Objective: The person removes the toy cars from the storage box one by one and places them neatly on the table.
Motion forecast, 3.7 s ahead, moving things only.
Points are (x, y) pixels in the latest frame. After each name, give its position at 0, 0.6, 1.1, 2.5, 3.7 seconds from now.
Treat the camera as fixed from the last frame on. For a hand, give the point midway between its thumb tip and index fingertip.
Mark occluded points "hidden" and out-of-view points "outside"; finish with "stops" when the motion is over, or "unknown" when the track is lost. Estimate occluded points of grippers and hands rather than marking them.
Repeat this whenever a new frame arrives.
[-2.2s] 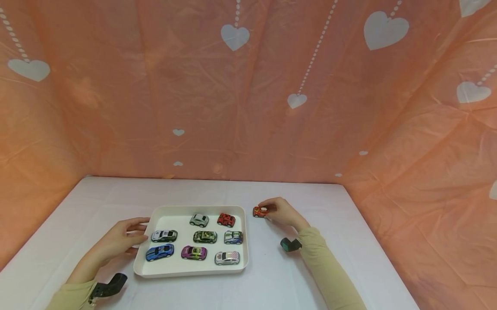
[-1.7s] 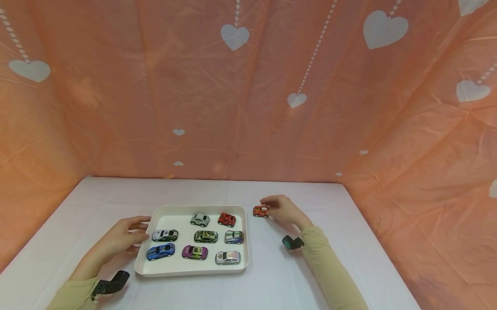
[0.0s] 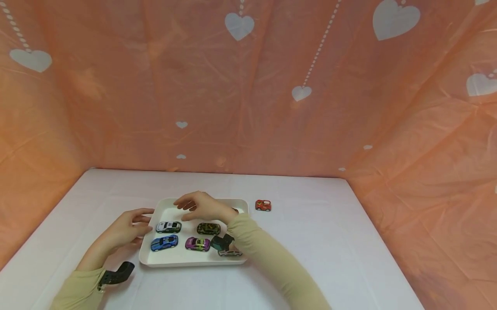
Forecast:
white and black toy police car: (169, 227) (169, 227) (168, 227) (180, 221) (248, 206)
right hand: (174, 212) (166, 224) (164, 226) (177, 222) (245, 207)

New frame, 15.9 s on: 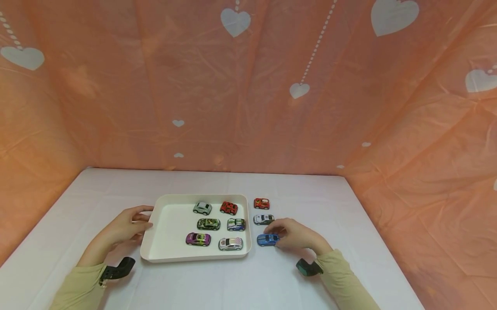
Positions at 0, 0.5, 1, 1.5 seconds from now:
right hand: (268, 239) (266, 226) (246, 215) (218, 205)

